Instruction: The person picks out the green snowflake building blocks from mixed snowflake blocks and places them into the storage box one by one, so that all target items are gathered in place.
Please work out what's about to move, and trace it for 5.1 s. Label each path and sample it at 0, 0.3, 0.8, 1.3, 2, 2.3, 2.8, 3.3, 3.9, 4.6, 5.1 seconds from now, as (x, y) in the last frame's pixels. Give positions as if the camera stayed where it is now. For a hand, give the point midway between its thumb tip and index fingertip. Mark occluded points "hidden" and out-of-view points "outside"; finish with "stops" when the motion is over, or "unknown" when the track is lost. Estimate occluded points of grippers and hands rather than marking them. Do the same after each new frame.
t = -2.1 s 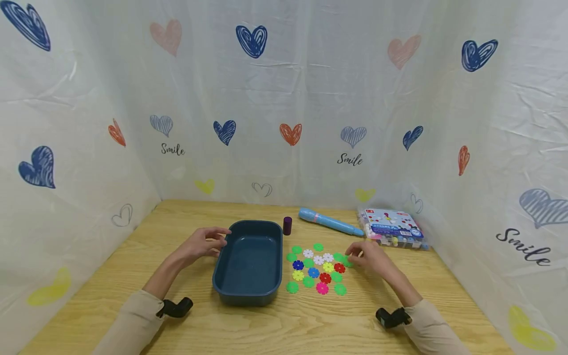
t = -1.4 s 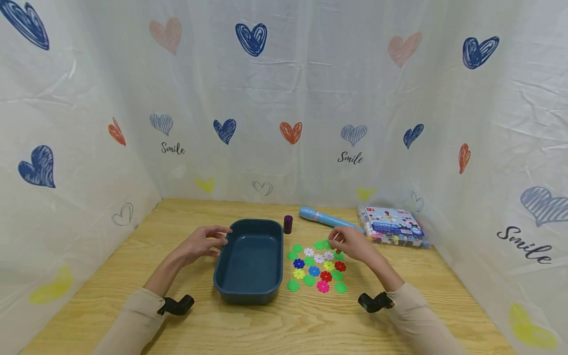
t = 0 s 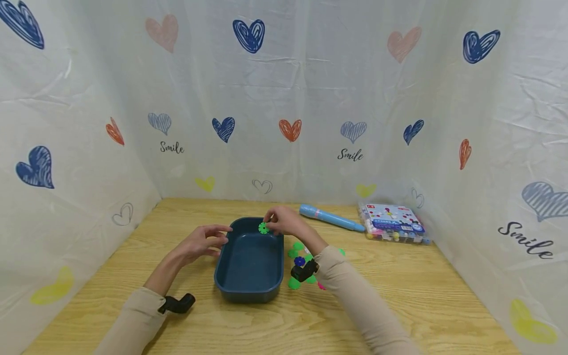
green snowflake block: (264, 228) (257, 229) (250, 236) (247, 240) stops
right hand: (262, 227) (255, 228) (248, 233) (245, 239) (246, 236) (252, 228) (284, 219) (319, 238) (336, 252) (338, 255) (340, 254)

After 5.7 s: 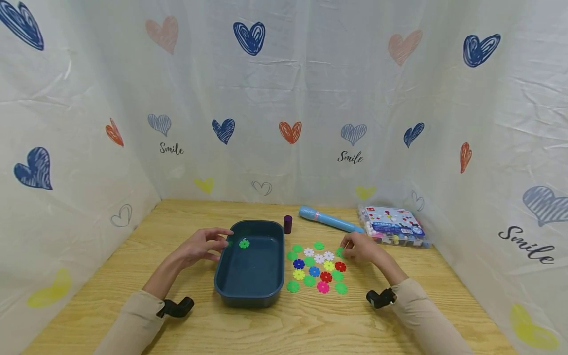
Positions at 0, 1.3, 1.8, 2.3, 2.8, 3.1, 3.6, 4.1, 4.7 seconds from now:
green snowflake block: (341, 252) (299, 225) (279, 226) (261, 228) (249, 234) (243, 243) (242, 251) stops
right hand: (341, 254) (296, 223) (275, 225) (258, 226) (246, 232) (241, 241) (240, 248) (245, 238) (283, 236)

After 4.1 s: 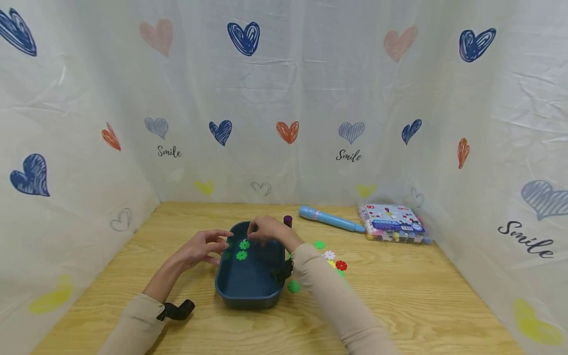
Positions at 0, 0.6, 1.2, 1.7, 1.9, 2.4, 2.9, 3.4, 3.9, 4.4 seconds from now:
green snowflake block: hidden hidden (338, 275) (338, 275) (338, 275) (338, 275) (337, 274) (338, 275) (338, 269) (330, 257)
right hand: (245, 239) (282, 236) (325, 261) (336, 275) (336, 277) (336, 277) (338, 277) (338, 278) (339, 272) (330, 258)

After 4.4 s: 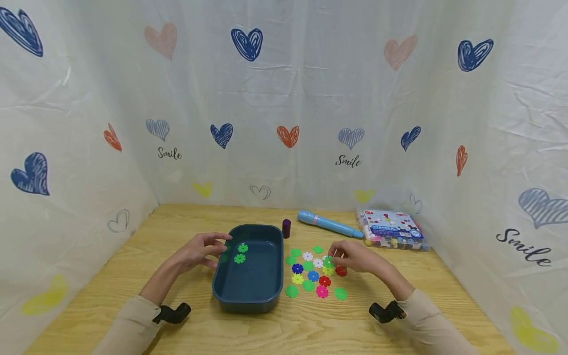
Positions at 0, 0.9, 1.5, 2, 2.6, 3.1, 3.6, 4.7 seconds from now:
green snowflake block: (328, 261) (294, 247) (268, 247) (252, 249) (240, 258) (239, 265) stops
right hand: (329, 262) (290, 247) (265, 245) (248, 247) (236, 256) (236, 263) (238, 259) (313, 273)

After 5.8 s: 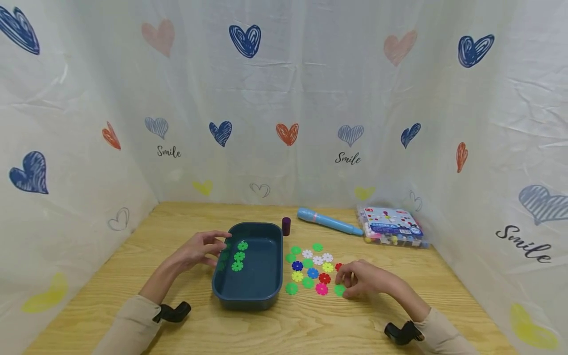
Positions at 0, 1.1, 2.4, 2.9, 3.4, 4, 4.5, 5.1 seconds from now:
green snowflake block: (340, 290) (341, 286) (292, 251) (268, 256) (251, 262) (243, 263) (237, 270) (236, 274)
right hand: (339, 293) (339, 290) (288, 254) (263, 257) (246, 262) (237, 264) (232, 268) (232, 272)

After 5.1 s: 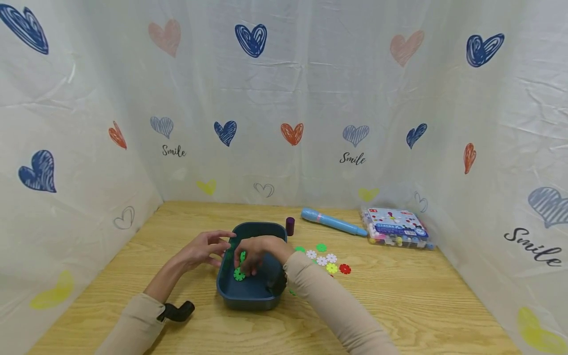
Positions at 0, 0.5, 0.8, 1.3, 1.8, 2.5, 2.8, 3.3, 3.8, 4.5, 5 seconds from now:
green snowflake block: (312, 284) (312, 284) (312, 284) (312, 284) (312, 284) (311, 283) (311, 282) (311, 280) (309, 267) (291, 250) (270, 255)
right hand: (236, 272) (247, 255) (276, 251) (300, 271) (308, 282) (309, 286) (309, 286) (311, 283) (310, 270) (287, 250) (264, 254)

